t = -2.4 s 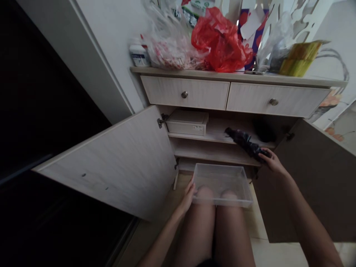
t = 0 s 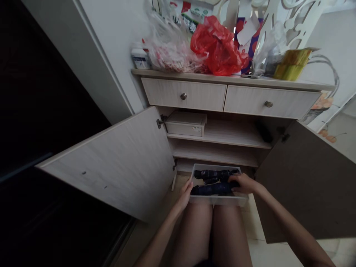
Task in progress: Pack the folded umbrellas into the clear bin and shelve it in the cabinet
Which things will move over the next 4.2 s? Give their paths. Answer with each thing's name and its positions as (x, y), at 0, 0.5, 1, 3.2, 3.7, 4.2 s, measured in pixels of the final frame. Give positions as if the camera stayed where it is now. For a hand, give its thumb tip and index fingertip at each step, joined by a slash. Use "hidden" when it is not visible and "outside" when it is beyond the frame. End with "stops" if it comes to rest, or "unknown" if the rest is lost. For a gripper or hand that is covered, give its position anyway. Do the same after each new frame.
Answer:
clear plastic bin: (218, 185) (219, 184) (219, 184) hidden (219, 185) (253, 165)
dark plaid folded umbrella: (264, 131) (261, 129) (251, 140) (219, 194) stops
white box casing: (186, 124) (186, 124) (186, 124) (194, 126) (202, 130) (190, 141)
left hand: (195, 179)/(196, 175) (195, 180)/(195, 175) (194, 180)/(195, 175) (205, 131)/(206, 127) (183, 123)/(183, 130) (165, 140)/(170, 141)
right hand: (233, 184)/(227, 179) (259, 138)/(264, 135) (256, 144)/(258, 143) unknown

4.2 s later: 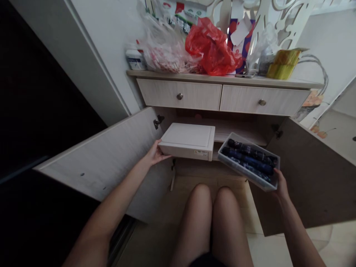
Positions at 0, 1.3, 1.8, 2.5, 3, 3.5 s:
clear plastic bin: (249, 162) (238, 160) hidden hidden hidden hidden
white box casing: (187, 141) (207, 154) (212, 138) (213, 129) (214, 123) (214, 122)
left hand: (162, 141)/(167, 142) (178, 153)/(183, 153) (187, 138)/(190, 139) (198, 136)/(194, 136) unknown
right hand: (273, 167)/(269, 167) (239, 150)/(235, 153) unknown

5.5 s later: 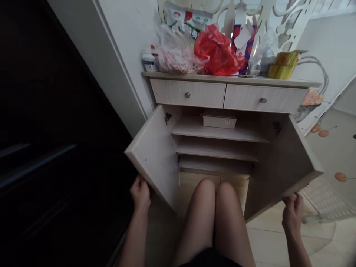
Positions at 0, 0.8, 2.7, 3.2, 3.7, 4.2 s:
left cabinet door: (157, 157) (189, 141) stops
right cabinet door: (281, 169) (250, 147) (250, 141) stops
left hand: (143, 174)/(144, 176) (209, 146)/(210, 146) (217, 134)/(216, 135) (201, 140)/(202, 132) (209, 136)/(209, 130) (216, 131)/(217, 131)
right hand: (289, 196)/(284, 192) (229, 145)/(228, 144) (223, 130)/(222, 131) (233, 145)/(234, 134) (228, 141)/(229, 133) (223, 129)/(222, 130)

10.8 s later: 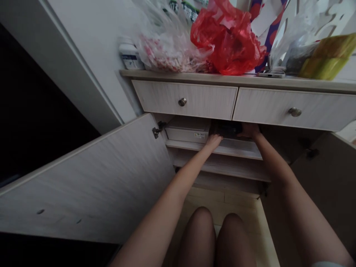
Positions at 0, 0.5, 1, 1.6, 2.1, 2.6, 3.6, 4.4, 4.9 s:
left cabinet door: (95, 185) (95, 185) (95, 185) (95, 185) (95, 185) (116, 195) (188, 162) (190, 157) (189, 155)
right cabinet door: (328, 193) (328, 193) (328, 193) (328, 193) (328, 193) (339, 220) (266, 170) (268, 163) (267, 161)
left hand: (219, 140)/(222, 141) (219, 140)/(222, 140) (221, 139)/(223, 140) (221, 144)/(223, 137) (42, 234)/(56, 222) (43, 223)/(51, 222) (217, 161)/(217, 161) (223, 147)/(222, 146) (223, 144)/(222, 144)

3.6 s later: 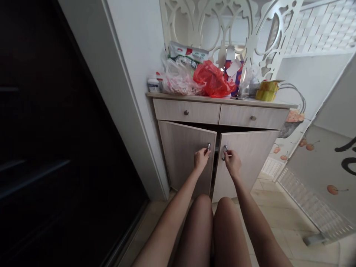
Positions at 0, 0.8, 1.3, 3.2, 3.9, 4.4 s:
left cabinet door: (188, 156) (189, 154) (188, 153) (187, 156) (164, 173) (139, 173)
right cabinet door: (246, 162) (247, 157) (247, 156) (247, 161) (271, 179) (280, 180)
left hand: (209, 152)/(209, 152) (213, 144)/(213, 144) (214, 142)/(213, 142) (209, 151)/(210, 152) (152, 184)/(152, 184) (104, 179)/(112, 180)
right hand: (226, 150)/(226, 153) (220, 142)/(222, 144) (220, 141)/(221, 142) (224, 150)/(223, 153) (285, 196)/(283, 199) unknown

